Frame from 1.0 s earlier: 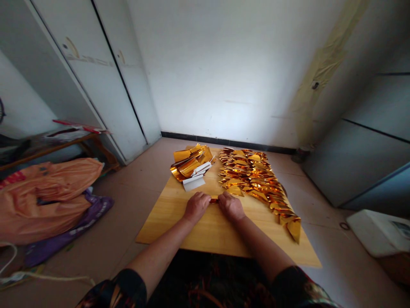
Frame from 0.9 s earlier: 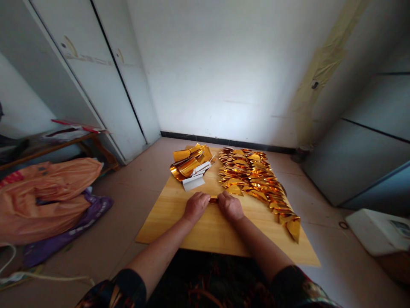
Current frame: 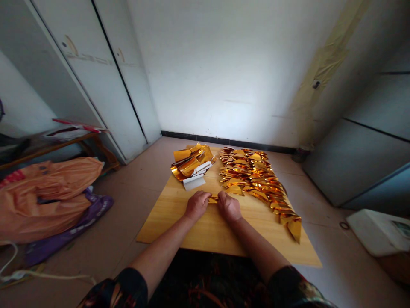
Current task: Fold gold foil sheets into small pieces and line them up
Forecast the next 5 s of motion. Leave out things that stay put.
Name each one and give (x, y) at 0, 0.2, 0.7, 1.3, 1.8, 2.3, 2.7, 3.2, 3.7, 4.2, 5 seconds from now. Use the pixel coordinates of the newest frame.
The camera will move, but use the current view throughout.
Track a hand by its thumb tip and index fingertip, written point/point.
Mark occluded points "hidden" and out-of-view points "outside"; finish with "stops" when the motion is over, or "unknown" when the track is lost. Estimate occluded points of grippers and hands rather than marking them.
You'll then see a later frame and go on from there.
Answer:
folded gold foil piece: (213, 199) (213, 199) (214, 199) (215, 198) (214, 197) (215, 196) (216, 196) (221, 192) (252, 186) (247, 175) (246, 170)
left hand: (206, 198)/(212, 197) (205, 199)/(212, 196) (205, 199)/(212, 195) (205, 198)/(211, 193) (203, 197)/(209, 191) (202, 196)/(207, 190) (203, 197)/(208, 191) (204, 198)/(208, 190) (204, 199)/(208, 193) stops
right hand: (221, 198)/(219, 199) (221, 198)/(219, 199) (221, 198)/(219, 199) (223, 196)/(221, 196) (222, 197)/(221, 196) (227, 200)/(226, 197) (225, 198)/(225, 198) (231, 194)/(232, 195) (260, 187)/(259, 189) (254, 179)/(252, 179) (252, 173)/(250, 174)

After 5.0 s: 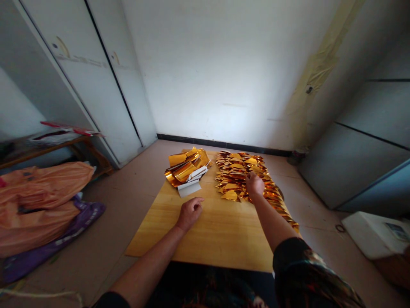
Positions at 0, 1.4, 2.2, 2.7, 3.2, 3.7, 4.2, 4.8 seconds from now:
white-backed gold foil sheet: hidden (196, 172) (191, 176) (179, 168) (201, 179) (208, 203) (204, 222) (205, 219)
left hand: (199, 207)/(204, 201) (187, 180)/(189, 180) (186, 182)/(183, 185) (175, 173)/(174, 171) (195, 187)/(195, 184) (196, 197)/(200, 194) (200, 211)/(205, 200) (200, 213)/(206, 206)
right hand: (249, 178)/(247, 178) (224, 207)/(224, 212) (224, 206)/(224, 210) (224, 206)/(224, 210) (209, 204)/(205, 201) (219, 197)/(224, 193) (213, 208)/(211, 201) (212, 248)/(209, 230)

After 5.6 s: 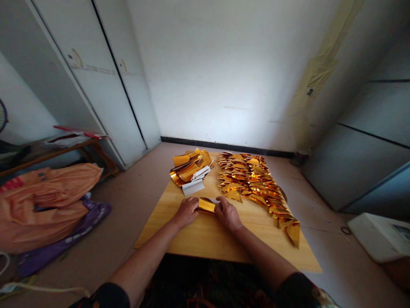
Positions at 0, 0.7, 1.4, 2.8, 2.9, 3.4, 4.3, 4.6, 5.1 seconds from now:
left hand: (195, 211)/(204, 206) (196, 211)/(200, 214) (196, 212)/(202, 213) (209, 207)/(212, 208) (208, 207)/(213, 206) (207, 209)/(212, 205) (206, 210)/(211, 204) (208, 206)/(210, 198) (209, 206)/(208, 203)
right hand: (218, 207)/(215, 202) (215, 205)/(217, 205) (217, 202)/(217, 199) (216, 200)/(215, 197) (217, 200)/(216, 197) (215, 213)/(216, 216) (219, 212)/(220, 213) (218, 212)/(219, 213) (218, 211)/(218, 211)

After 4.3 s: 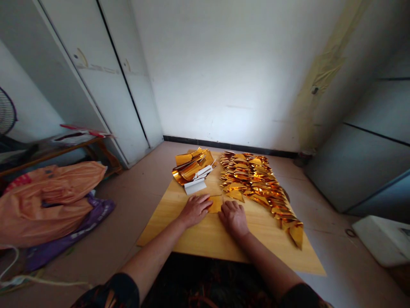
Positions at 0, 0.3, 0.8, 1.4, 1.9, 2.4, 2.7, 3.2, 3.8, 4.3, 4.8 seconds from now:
white-backed gold foil sheet: (214, 204) (213, 206) (211, 210) (210, 211) (215, 211) (214, 213) (214, 213) (213, 212) stops
left hand: (208, 209)/(213, 204) (210, 205)/(212, 197) (211, 205)/(210, 202) (211, 201)/(213, 193) (217, 202)/(218, 195) (218, 203)/(215, 203) (216, 203)/(213, 203) (212, 203)/(214, 202) (212, 216)/(212, 209) (210, 220)/(213, 207) (206, 221)/(212, 209)
right hand: (221, 211)/(222, 213) (220, 211)/(221, 212) (220, 210)/(220, 210) (220, 210)/(219, 208) (219, 197)/(221, 201) (219, 196)/(221, 201) (218, 196)/(219, 201) (216, 200)/(218, 202) (221, 206)/(220, 202) (216, 217)/(214, 217) (222, 219)/(222, 222)

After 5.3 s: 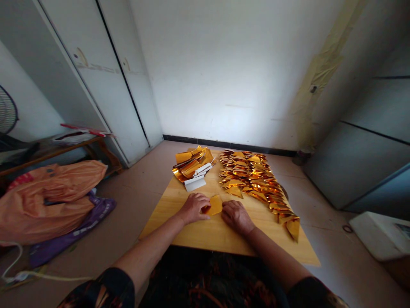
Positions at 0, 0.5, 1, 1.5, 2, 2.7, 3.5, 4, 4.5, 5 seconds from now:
left hand: (209, 218)/(211, 207) (209, 215)/(211, 208) (210, 212)/(210, 210) (210, 208)/(210, 209) (202, 201)/(207, 197) (202, 206)/(208, 199) (204, 200)/(207, 195) (205, 201)/(207, 196) (209, 201)/(209, 204) (207, 209)/(210, 210)
right hand: (223, 213)/(222, 214) (219, 209)/(220, 210) (217, 210)/(217, 210) (217, 208)/(216, 207) (218, 198)/(216, 199) (223, 204)/(220, 204) (219, 197)/(218, 195) (219, 197)/(219, 198) (220, 198)/(219, 200) (217, 206)/(213, 206)

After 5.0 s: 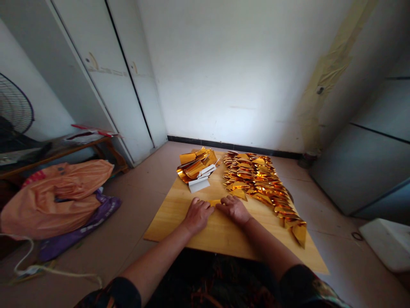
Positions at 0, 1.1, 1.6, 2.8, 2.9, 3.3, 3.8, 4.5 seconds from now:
left hand: (210, 211)/(213, 212) (208, 211)/(209, 213) (209, 205)/(212, 203) (209, 204)/(211, 205) (210, 204)/(211, 205) (210, 204)/(211, 206) (213, 208)/(212, 211) (210, 211)/(212, 211)
right hand: (221, 208)/(217, 208) (227, 204)/(225, 199) (227, 205)/(224, 205) (225, 202)/(227, 204) (225, 202)/(227, 204) (225, 203)/(227, 203) (226, 205)/(224, 207) (218, 215)/(218, 215)

